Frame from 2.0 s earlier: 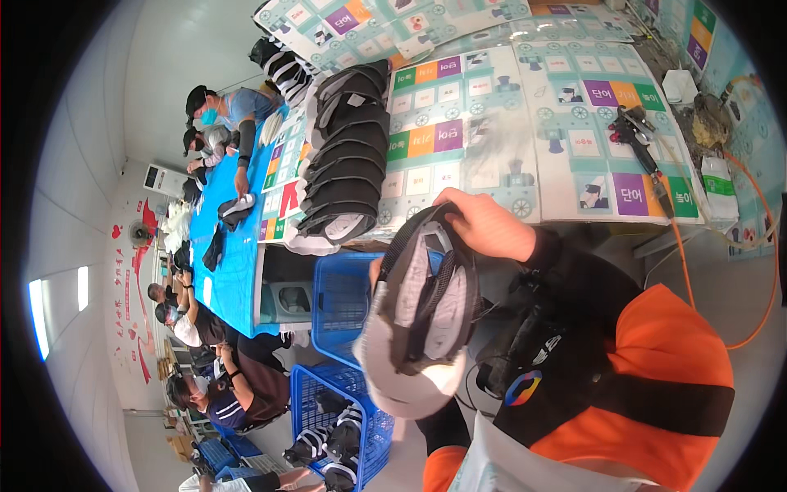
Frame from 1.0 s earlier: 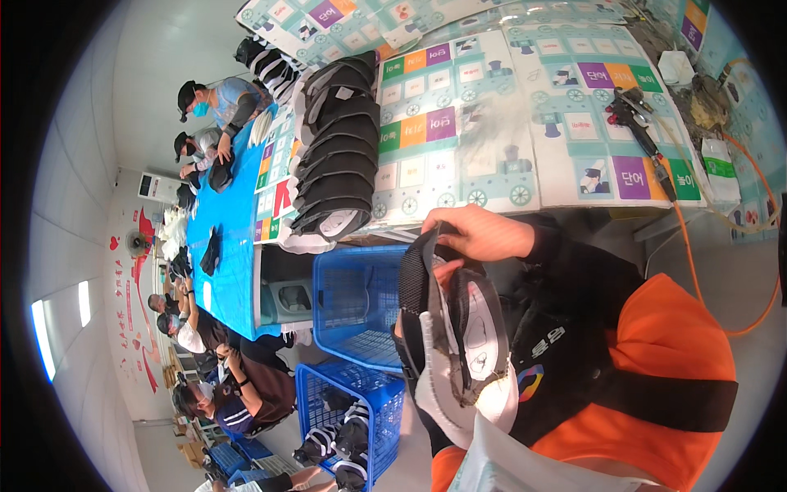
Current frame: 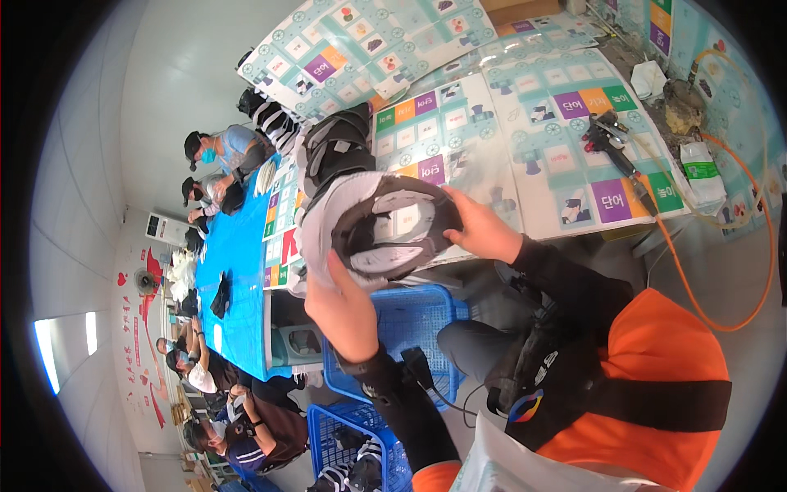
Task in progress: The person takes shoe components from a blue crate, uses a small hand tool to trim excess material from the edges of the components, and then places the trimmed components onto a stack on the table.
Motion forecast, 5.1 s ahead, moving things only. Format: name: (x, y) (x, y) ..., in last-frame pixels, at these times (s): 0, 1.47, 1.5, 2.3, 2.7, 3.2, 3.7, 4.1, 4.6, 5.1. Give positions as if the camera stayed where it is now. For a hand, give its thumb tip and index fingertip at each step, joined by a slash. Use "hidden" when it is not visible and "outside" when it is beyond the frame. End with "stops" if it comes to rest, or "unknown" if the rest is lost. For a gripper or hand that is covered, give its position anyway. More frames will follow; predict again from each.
black spray gun with red knobs and hoses: (611, 145) (492, 196) (492, 199) (486, 201) (490, 207) (500, 191) (493, 203) (595, 121) (599, 139) (599, 139)
black and grey shoe upper: (381, 230) (442, 184) (443, 184) (442, 189) (441, 186) (444, 185) (410, 193) (274, 244) (221, 274) (221, 274)
black and grey shoe upper: (329, 269) (329, 269) (329, 269) (329, 269) (329, 269) (329, 269) (329, 269) (329, 269) (329, 269) (326, 250)
left hand: (333, 254)/(327, 248) (433, 181)/(418, 181) (432, 182)/(417, 182) (423, 195)/(408, 192) (422, 189)/(408, 187) (424, 183)/(409, 183) (379, 197)/(365, 188) (236, 296)/(232, 287) (343, 266)/(324, 246) (331, 260)/(331, 254)
right hand: (449, 227)/(448, 191) (504, 210)/(503, 210) (502, 210)/(501, 208) (497, 209)/(497, 212) (498, 225)/(498, 225) (507, 198)/(508, 199) (506, 216)/(498, 203) (603, 136)/(598, 118) (567, 154)/(563, 132) (349, 253)/(357, 248)

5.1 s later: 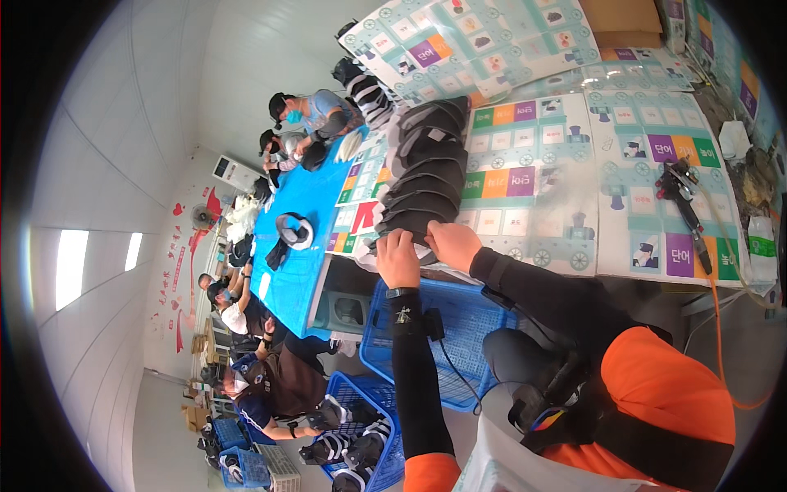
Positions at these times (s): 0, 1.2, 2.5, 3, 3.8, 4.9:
black spray gun with red knobs and hoses: (680, 194) (680, 194) (680, 194) (680, 194) (647, 187) (579, 213)
black and grey shoe upper: (408, 231) (505, 373) (491, 372) (487, 271) (607, 163) (610, 174)
left hand: (407, 242)/(408, 235) (475, 356)/(476, 354) (452, 350)/(465, 350) (418, 330)/(386, 312) (523, 174)/(521, 154) (517, 190)/(516, 165)
right hand: (427, 239)/(435, 236) (497, 329)/(498, 328) (482, 356)/(465, 331) (531, 233)/(530, 216) (647, 201)/(650, 194) (586, 226)/(584, 224)

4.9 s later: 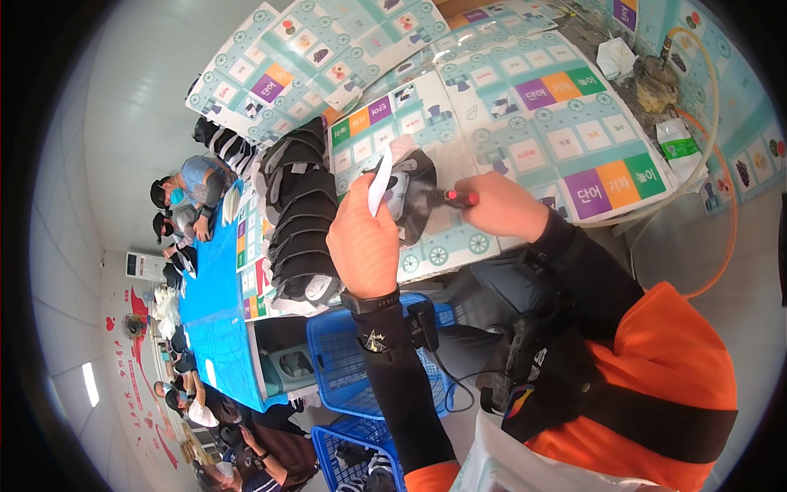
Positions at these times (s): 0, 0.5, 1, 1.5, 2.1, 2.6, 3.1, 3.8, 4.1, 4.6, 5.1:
black spray gun with red knobs and hoses: (457, 198) (460, 212) (464, 195) (468, 187) (465, 202) (550, 118) (564, 129) stops
black and grey shoe upper: (406, 194) (409, 197) (409, 192) (408, 195) (377, 212) (176, 308) (202, 279) stops
black and grey shoe upper: (305, 287) (305, 287) (305, 287) (305, 287) (305, 287) (305, 287) (305, 277) (337, 366) (454, 372) (464, 367) (452, 379)
left hand: (379, 204)/(369, 178) (378, 211)/(368, 185) (384, 206)/(374, 180) (383, 209)/(372, 183) (335, 229)/(325, 210) (194, 357)/(199, 359) (301, 277)/(290, 259) (313, 393)/(290, 383) (416, 376)/(405, 369) (416, 374)/(426, 371) (398, 375)/(404, 366)
right hand: (470, 208)/(468, 206) (474, 222)/(468, 217) (478, 205)/(477, 203) (484, 198)/(481, 195) (478, 217)/(471, 206) (556, 122)/(549, 95) (390, 264)/(376, 256) (355, 346)/(332, 321) (425, 347)/(418, 340) (428, 335)/(433, 332) (425, 368)/(397, 363)

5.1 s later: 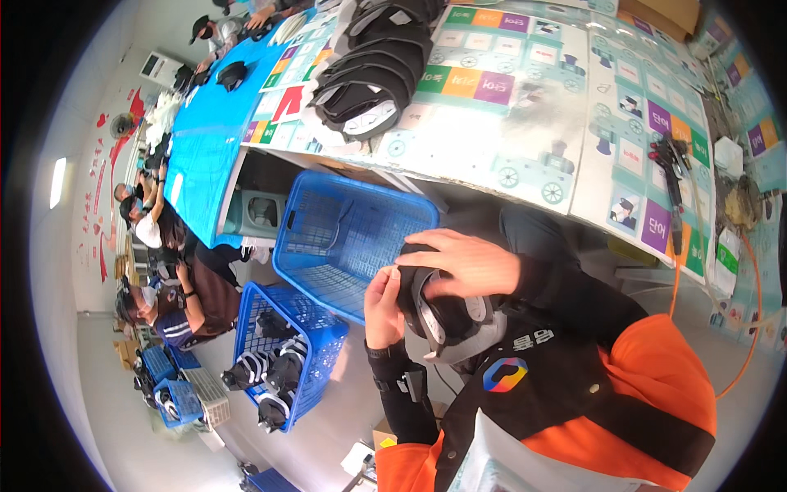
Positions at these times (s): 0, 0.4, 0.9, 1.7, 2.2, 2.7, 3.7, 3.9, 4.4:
black spray gun with red knobs and hoses: (669, 166) (669, 166) (664, 152) (591, 155) (587, 145) (583, 142) (589, 153) (592, 153) (598, 154)
black and grey shoe upper: (453, 307) (445, 195) (564, 98) (589, 111) (578, 111) (570, 112) (564, 112) stops
left hand: (394, 273)/(405, 266) (349, 241)/(344, 224) (515, 66)/(500, 58) (552, 76)/(538, 65) (541, 80)/(527, 66) (530, 86)/(518, 73) stops
right hand: (432, 281)/(408, 259) (500, 150)/(498, 125) (659, 168)/(669, 160) (589, 176)/(583, 173) (582, 166)/(577, 165) (573, 159)/(571, 160) (585, 165)/(583, 160) (587, 170)/(586, 167) (593, 175)/(593, 168)

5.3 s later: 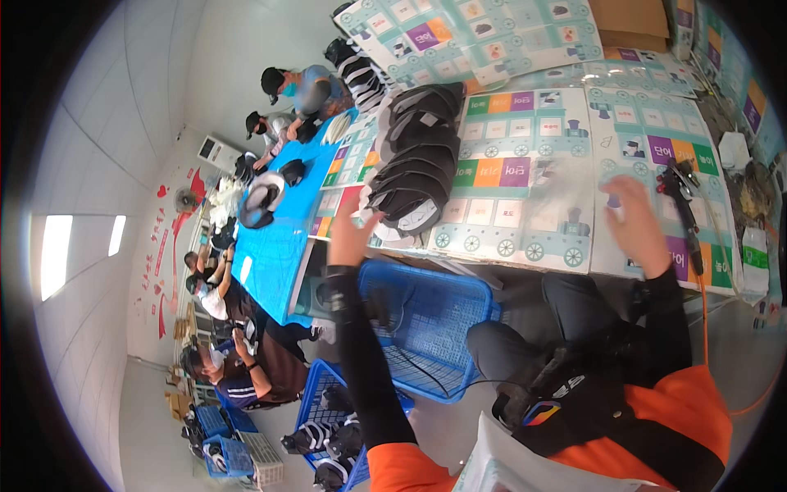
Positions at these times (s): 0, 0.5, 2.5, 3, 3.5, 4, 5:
black spray gun with red knobs and hoses: (680, 194) (680, 194) (680, 194) (674, 181) (606, 220) (596, 224) (584, 237)
black and grey shoe upper: (405, 210) (406, 215) (471, 286) (559, 181) (572, 182) (565, 189) (556, 190)
left hand: (378, 216)/(358, 194) (392, 205)/(396, 193) (409, 331)/(393, 317) (531, 156)/(521, 146) (556, 164)/(547, 152) (545, 172)/(538, 158) (537, 170)/(529, 156)
right hand: (611, 212)/(608, 189) (419, 207)/(415, 200) (523, 239)/(518, 215) (673, 202)/(682, 190) (604, 245)/(598, 239) (600, 239)/(594, 235) (589, 255)/(585, 247)

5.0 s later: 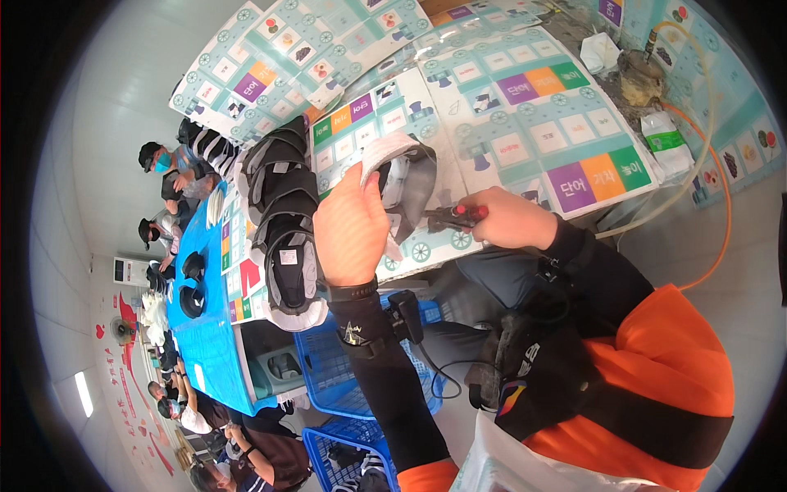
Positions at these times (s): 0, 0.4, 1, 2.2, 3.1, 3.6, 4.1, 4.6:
black spray gun with red knobs and hoses: (457, 216) (466, 182) (471, 193) (554, 122) stops
black and grey shoe upper: (405, 187) (404, 184) (406, 186) (184, 343) stops
black and grey shoe upper: (293, 276) (293, 276) (293, 276) (293, 276) (293, 276) (293, 276) (290, 281) (410, 367)
left hand: (375, 178)/(365, 167) (376, 177)/(364, 165) (378, 179)/(365, 167) outside/(442, 430) outside/(476, 467) (269, 278)/(248, 274) (257, 277)/(251, 271) (402, 392)/(383, 388)
right hand: (475, 229)/(468, 222) (478, 196)/(475, 190) (487, 204)/(482, 197) (467, 180)/(446, 166) (464, 203)/(444, 193) (471, 200)/(452, 190) (443, 257)/(423, 251) (409, 361)/(385, 347)

